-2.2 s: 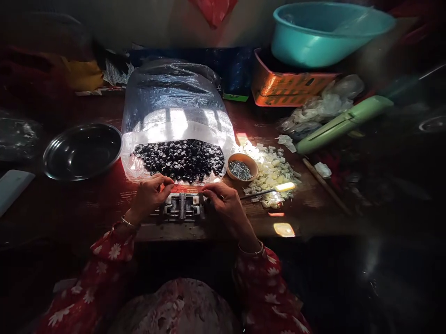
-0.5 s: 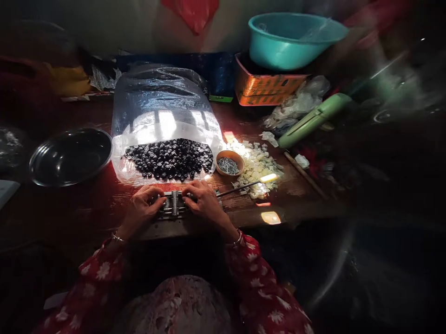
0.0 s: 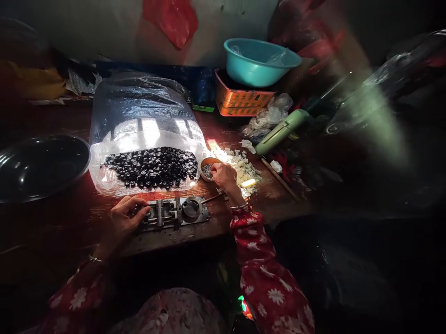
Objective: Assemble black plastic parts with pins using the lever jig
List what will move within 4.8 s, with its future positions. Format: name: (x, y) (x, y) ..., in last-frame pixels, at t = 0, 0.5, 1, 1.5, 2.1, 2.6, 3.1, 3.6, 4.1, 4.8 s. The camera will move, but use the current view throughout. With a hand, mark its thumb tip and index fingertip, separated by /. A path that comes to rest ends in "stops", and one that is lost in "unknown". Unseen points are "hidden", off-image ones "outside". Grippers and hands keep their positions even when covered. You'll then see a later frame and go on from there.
jig lever with yellow handle: (238, 188) (238, 188) (238, 188) (238, 188) (238, 188) (238, 188) (229, 194) (230, 228) (232, 227) (217, 242)
round steel bowl: (40, 168) (40, 168) (40, 168) (40, 168) (40, 168) (40, 168) (40, 168) (42, 169) (38, 187) (35, 193)
left hand: (150, 207)/(148, 206) (147, 206)/(145, 204) (175, 201)/(174, 191) (152, 208)/(157, 210) (156, 209)/(162, 208) (154, 219)/(161, 217) (142, 214)/(147, 210) (87, 194)/(84, 184) (63, 215)/(66, 208) (150, 220)/(149, 204)
right hand: (212, 171)/(211, 174) (218, 164)/(215, 167) (193, 181)/(193, 185) (180, 199)/(178, 202) (186, 204)/(185, 207) (188, 204)/(186, 207) (225, 198)/(225, 193) (234, 228)/(230, 226) (236, 230)/(229, 225) (227, 254)/(216, 248)

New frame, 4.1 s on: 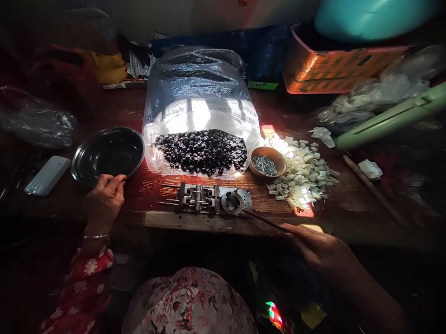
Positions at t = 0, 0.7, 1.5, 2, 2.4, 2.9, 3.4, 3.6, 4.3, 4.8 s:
jig lever with yellow handle: (286, 230) (264, 243) (248, 252) (231, 253) (257, 249) (294, 197) (290, 189) stops
left hand: (124, 182)/(126, 176) (191, 201)/(190, 186) (200, 215)/(190, 183) (200, 213)/(190, 184) (189, 202)/(196, 197) (195, 197)/(196, 201) (137, 168)/(136, 165) (126, 168)/(126, 166) (194, 159)/(195, 160) (188, 195)/(193, 195)
right hand: (289, 234)/(278, 226) (274, 257)/(257, 246) (254, 266)/(241, 257) (227, 269)/(219, 259) (266, 262)/(254, 249) (261, 198)/(255, 193) (241, 181)/(236, 182) (223, 172)/(220, 172) (222, 181)/(219, 178) (216, 204)/(211, 201)

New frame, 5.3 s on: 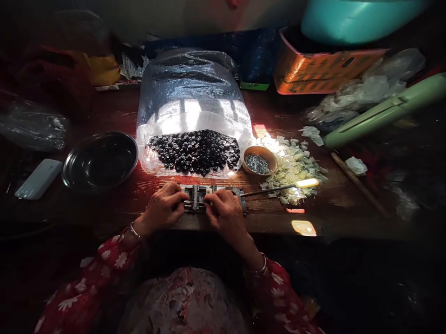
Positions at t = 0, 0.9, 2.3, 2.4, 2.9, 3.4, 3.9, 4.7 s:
left hand: (182, 201)/(189, 200) (186, 170)/(184, 167) (185, 190)/(188, 191) (185, 189)/(188, 191) (185, 189)/(187, 188) (184, 189)/(187, 187) (184, 189)/(187, 188) (207, 188)/(209, 186)
right hand: (208, 202)/(205, 202) (204, 173)/(205, 171) (207, 192)/(205, 193) (207, 191)/(205, 192) (232, 175)/(227, 177) (251, 159)/(248, 162) (253, 160)/(251, 163) (217, 180)/(216, 184)

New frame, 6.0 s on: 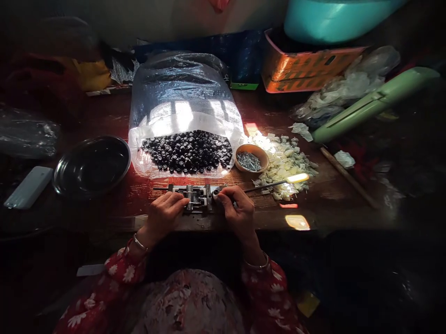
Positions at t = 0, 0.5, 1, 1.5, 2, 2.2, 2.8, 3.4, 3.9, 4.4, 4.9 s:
jig lever with yellow handle: (273, 185) (273, 185) (273, 185) (273, 185) (288, 208) (275, 235) (260, 246) (242, 255) (224, 260) (248, 241) (266, 226)
left hand: (182, 203)/(189, 202) (184, 202)/(188, 203) (180, 198)/(183, 197) (189, 199)/(190, 192) (199, 200)/(201, 192) (197, 201)/(196, 188) (184, 211)/(180, 184) (186, 214)/(179, 186) (186, 214)/(180, 186) (183, 209)/(180, 188) (179, 202)/(183, 203)
right hand: (221, 194)/(221, 198) (243, 196)/(242, 198) (267, 192)/(266, 188) (291, 203)/(288, 194) (284, 207)/(285, 207) (279, 238)/(286, 251) (260, 255)/(257, 269) (242, 263)/(238, 280) (219, 272)/(206, 279) unknown

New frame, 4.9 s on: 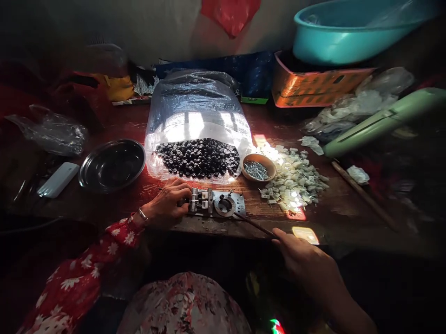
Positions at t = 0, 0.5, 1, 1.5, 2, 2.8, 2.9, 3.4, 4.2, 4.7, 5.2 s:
jig lever with yellow handle: (272, 235) (284, 205) (276, 192) stops
small black plastic assembly: (184, 199) (132, 171) hidden hidden hidden hidden hidden hidden hidden hidden hidden
left hand: (187, 202)/(191, 203) (143, 172)/(140, 170) (172, 169)/(171, 169) (194, 175)/(196, 175) (191, 174)/(190, 173) (186, 203)/(191, 204) (184, 203)/(190, 202) (186, 203)/(188, 202) (194, 183)/(196, 181) (185, 191)/(193, 192) (188, 196)/(191, 194)
right hand: (276, 241)/(271, 233) (254, 204)/(252, 202) (221, 177)/(220, 180) (210, 176)/(209, 177) (215, 194)/(210, 193) (208, 204)/(205, 203) (208, 205)/(206, 205) (209, 205)/(207, 206) (211, 178)/(209, 177) (214, 194)/(206, 195) (213, 196)/(210, 196)

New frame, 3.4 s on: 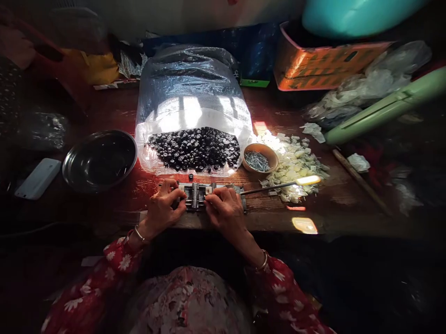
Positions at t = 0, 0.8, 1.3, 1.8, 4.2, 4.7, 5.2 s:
black smartphone with orange edge: hidden hidden (66, 118) (66, 118) (89, 110) (91, 86) (166, 111)
left hand: (184, 199)/(186, 198) (191, 176)/(194, 175) (183, 187)/(191, 187) (185, 192)/(188, 190) (111, 121)/(98, 123) (105, 95)/(100, 104) (171, 155)/(168, 118)
right hand: (208, 200)/(206, 201) (210, 171)/(207, 170) (213, 189)/(205, 190) (213, 191)/(209, 191) unknown

